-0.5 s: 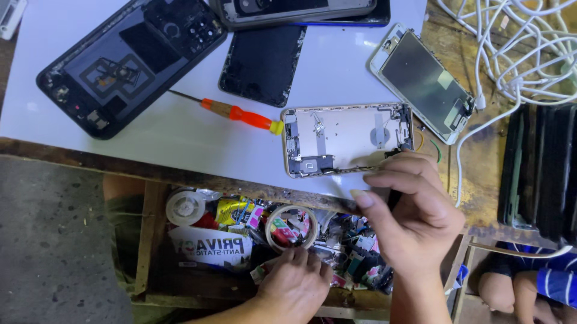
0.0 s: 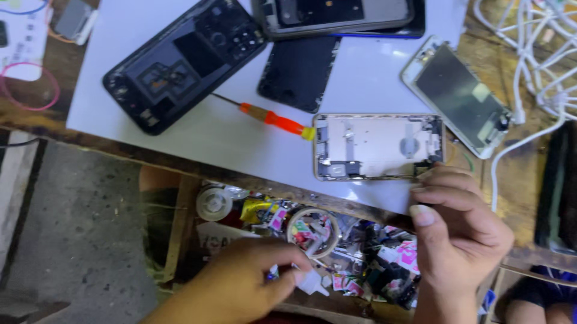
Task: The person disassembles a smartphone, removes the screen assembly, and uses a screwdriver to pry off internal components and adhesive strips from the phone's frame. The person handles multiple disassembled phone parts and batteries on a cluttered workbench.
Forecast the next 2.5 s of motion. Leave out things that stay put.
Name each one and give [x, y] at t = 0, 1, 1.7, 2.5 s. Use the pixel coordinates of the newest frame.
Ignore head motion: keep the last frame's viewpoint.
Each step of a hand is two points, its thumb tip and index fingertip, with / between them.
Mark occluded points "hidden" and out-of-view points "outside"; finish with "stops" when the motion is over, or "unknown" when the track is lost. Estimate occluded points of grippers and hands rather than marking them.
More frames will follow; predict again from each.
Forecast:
white glue tube with nozzle: [298, 277] [297, 263] hidden hidden
flat metal pry tool: hidden hidden [286, 216] [332, 204]
left hand: [301, 278]/[305, 264] [244, 282]/[228, 258] [303, 222]/[289, 210] [320, 232]/[325, 218]
right hand: [416, 208]/[420, 197] [356, 192]/[382, 164] [354, 198]/[377, 180] [348, 198]/[375, 179]

